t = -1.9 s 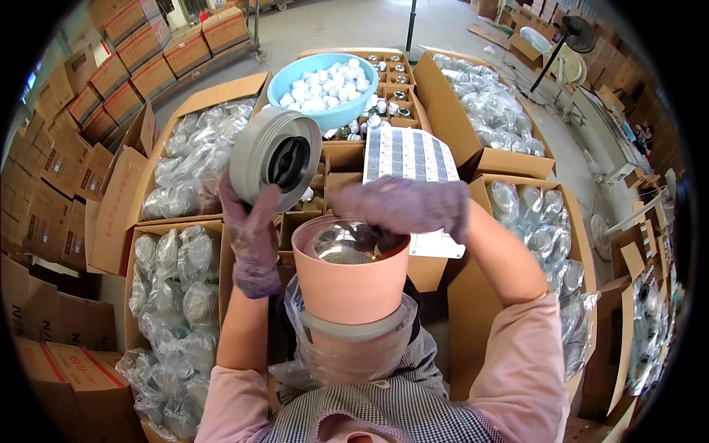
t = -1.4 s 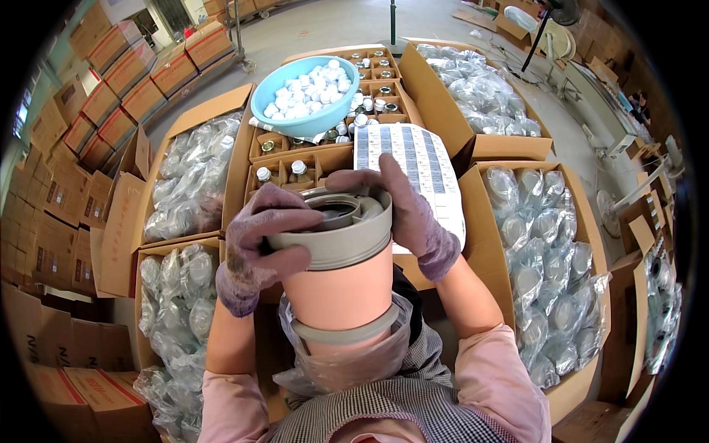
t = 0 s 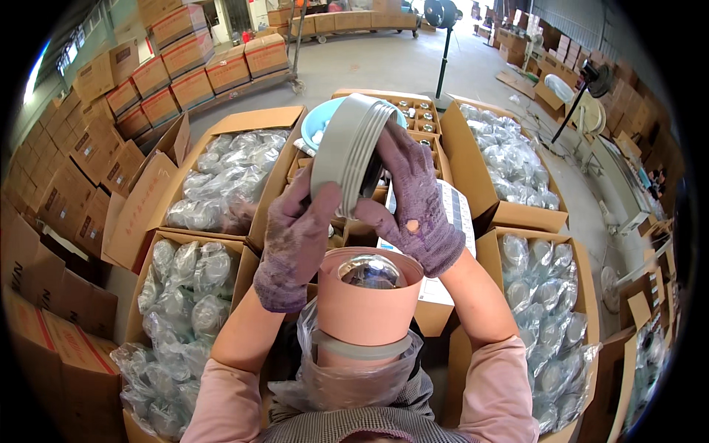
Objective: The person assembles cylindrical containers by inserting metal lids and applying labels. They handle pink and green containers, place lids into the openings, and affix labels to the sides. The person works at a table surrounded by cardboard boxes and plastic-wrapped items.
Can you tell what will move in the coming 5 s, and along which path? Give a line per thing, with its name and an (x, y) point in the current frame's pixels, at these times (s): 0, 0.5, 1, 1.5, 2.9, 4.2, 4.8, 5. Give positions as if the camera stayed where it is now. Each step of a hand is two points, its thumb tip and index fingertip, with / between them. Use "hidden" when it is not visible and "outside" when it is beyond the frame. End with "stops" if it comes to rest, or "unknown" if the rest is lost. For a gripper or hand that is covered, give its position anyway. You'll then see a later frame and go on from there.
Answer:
pink thermos body: (363, 316) (363, 316) (363, 316) (363, 316) (357, 334) (373, 326) (358, 326) (374, 325)
grey threaded base lid: (352, 155) (401, 164) (394, 157) (398, 154) (364, 272) (388, 263) (361, 266) (389, 263)
left hand: (333, 187)/(331, 154) (411, 235)/(427, 180) (374, 196)/(399, 157) (397, 233)/(406, 174) (316, 266)/(355, 255) (349, 258)/(366, 230) (315, 256)/(345, 261) (374, 276)/(379, 257)
right hand: (353, 209)/(379, 124) (387, 197)/(393, 141) (394, 185)/(396, 127) (389, 182)/(384, 146) (402, 269)/(390, 240) (441, 224)/(391, 219) (396, 259)/(380, 230) (442, 226)/(398, 223)

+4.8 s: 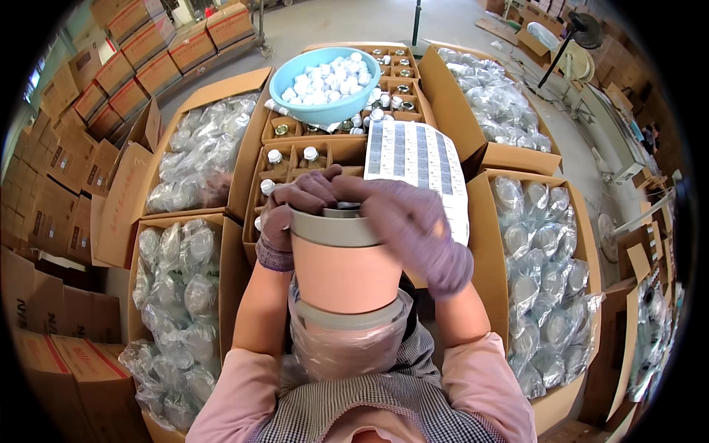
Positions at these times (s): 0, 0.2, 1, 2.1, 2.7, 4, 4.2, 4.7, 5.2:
pink thermos body: (347, 286) (365, 283) (349, 288) (358, 284) (350, 283) (367, 290) (357, 297) (361, 291) (357, 299)
grey threaded base lid: (341, 219) (373, 212) (347, 214) (361, 213) (349, 218) (365, 218) (357, 232) (366, 222) (358, 233)
left hand: (289, 213)/(324, 216) (355, 228)/(361, 207) (307, 215)/(338, 192) (359, 229)/(344, 207) (292, 214)/(331, 215) (374, 243)/(378, 210) (334, 248)/(358, 216) (343, 232)/(354, 213) (308, 221)/(345, 221)
right hand: (379, 207)/(359, 177) (429, 169)/(380, 169) (399, 190)/(370, 176) (393, 178)/(347, 176) (390, 205)/(359, 190) (381, 204)/(358, 196) (385, 224)/(366, 204) (405, 209)/(371, 194) (384, 223)/(367, 204)

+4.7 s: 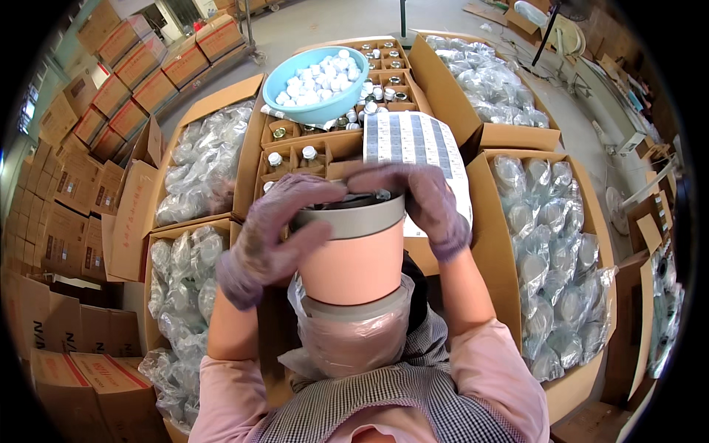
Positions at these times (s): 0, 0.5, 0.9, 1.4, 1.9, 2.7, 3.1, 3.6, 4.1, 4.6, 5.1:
pink thermos body: (351, 279) (349, 288) (359, 293) (356, 304) (352, 296) (361, 305) (354, 311) (362, 305) (362, 291) (351, 299) (344, 294)
grey threaded base lid: (349, 210) (343, 223) (355, 226) (352, 238) (345, 227) (362, 235) (358, 245) (355, 231) (359, 215) (346, 226) (337, 223)
left hand: (327, 223)/(337, 204) (293, 216)/(331, 213) (353, 249)/(351, 215) (321, 274)/(339, 236) (355, 256)/(349, 216) (354, 259)/(351, 224) (289, 240)/(337, 234) (387, 263)/(355, 213) (339, 265)/(331, 191) (296, 226)/(332, 202) (295, 240)/(321, 215)
right hand: (385, 193)/(352, 183) (366, 209)/(351, 194) (383, 196)/(346, 206) (381, 220)/(363, 210) (394, 233)/(348, 215) (415, 215)/(360, 210) (376, 271)/(374, 230) (379, 185)/(340, 186) (431, 155)/(355, 161) (391, 232)/(361, 193) (356, 241)/(353, 209)

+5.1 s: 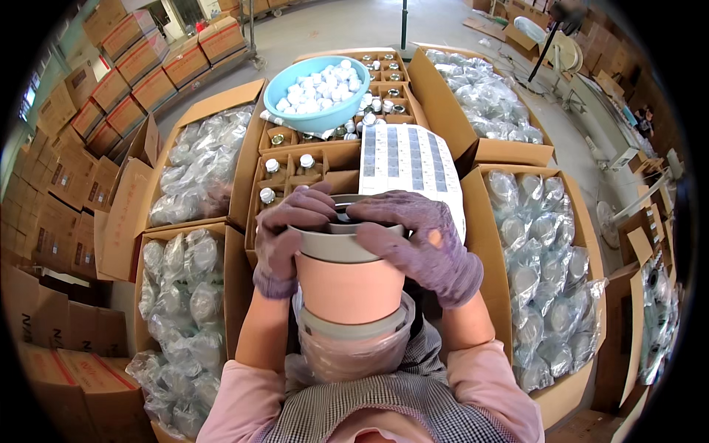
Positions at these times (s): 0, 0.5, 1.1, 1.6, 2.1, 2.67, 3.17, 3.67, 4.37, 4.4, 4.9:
pink thermos body: (350, 297) (373, 293) (352, 289) (351, 281) (336, 292) (364, 280) (394, 321) (430, 351) (408, 348) (409, 347) (415, 341)
grey threaded base lid: (348, 228) (371, 223) (340, 218) (352, 210) (339, 217) (253, 178) (261, 197) stops
left hand: (304, 243)/(328, 220) (363, 240)/(358, 226) (307, 223)/(317, 183) (328, 236)/(308, 169) (359, 224)/(333, 172) (278, 177)/(266, 166) (382, 277)/(401, 255) (390, 391)/(411, 316) (389, 376)/(402, 307) (385, 379)/(400, 307) (393, 382)/(394, 308)
right hand: (363, 247)/(360, 216) (404, 222)/(382, 208) (381, 171)/(346, 159) (410, 155)/(355, 146) (438, 148)/(374, 137) (392, 219)/(369, 197) (433, 313)/(379, 251) (475, 365)/(456, 329) (451, 349)/(439, 305) (453, 356)/(430, 314) (452, 346)/(426, 305)

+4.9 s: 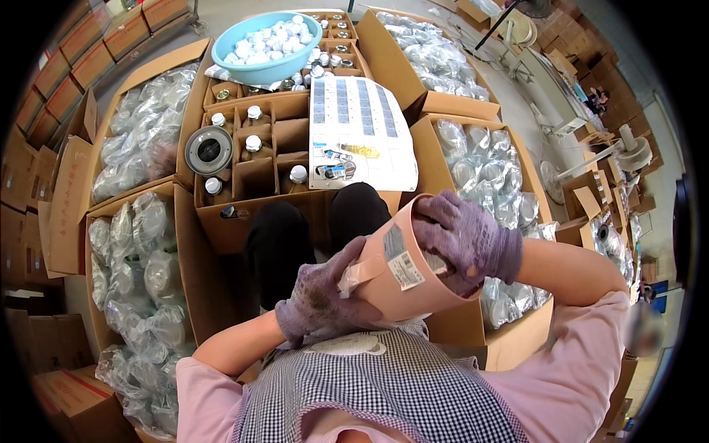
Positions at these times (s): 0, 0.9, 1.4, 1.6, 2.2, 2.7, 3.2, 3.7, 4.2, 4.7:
pink thermos body: (393, 271) (392, 260) (385, 252) (378, 243) (350, 247) (331, 215) (325, 219) (328, 222) (332, 225) (328, 212)
left hand: (379, 317)/(369, 237) (383, 306)/(352, 232) (389, 295)/(356, 231) (373, 281)/(343, 223) (303, 222)/(304, 201) (322, 192)/(312, 144) (330, 200)/(321, 165) (330, 194)/(324, 165) (333, 197)/(329, 175) (236, 167)/(214, 143)
right hand: (432, 272)/(403, 228) (417, 248)/(398, 200) (402, 209)/(394, 186) (375, 186)/(372, 172) (397, 154)/(335, 161) (362, 158)/(329, 141) (340, 182)/(330, 158) (339, 183)/(335, 167) (344, 186)/(332, 166) (355, 195)/(345, 166)

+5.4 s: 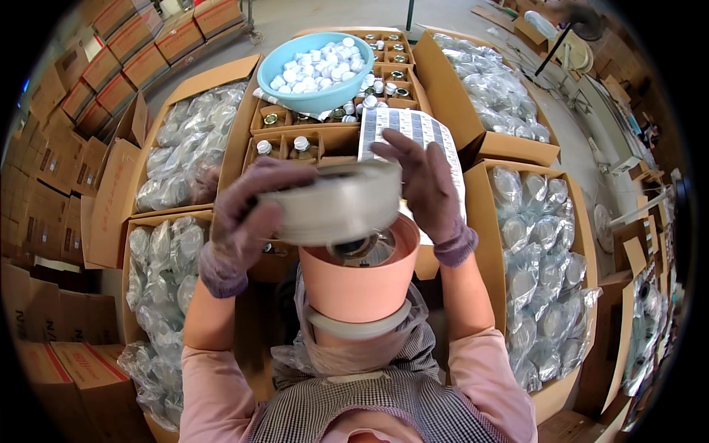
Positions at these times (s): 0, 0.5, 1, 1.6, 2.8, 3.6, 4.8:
pink thermos body: (357, 293) (362, 294) (356, 283) (356, 283) (356, 282) (364, 308) (365, 299)
grey threaded base lid: (330, 203) (374, 222) (357, 192) (310, 81) (364, 211) (373, 244) (374, 235)
left hand: (281, 198)/(296, 166) (348, 239)/(357, 202) (325, 201)/(334, 161) (325, 144)/(297, 100) (334, 243)/(346, 185) (357, 262)/(355, 227) (330, 243)/(347, 220)
right hand: (440, 145)/(388, 138) (418, 159)/(367, 175) (417, 162)/(397, 131) (315, 109)/(334, 31) (422, 151)/(365, 164) (400, 199)/(358, 206) (436, 199)/(371, 189)

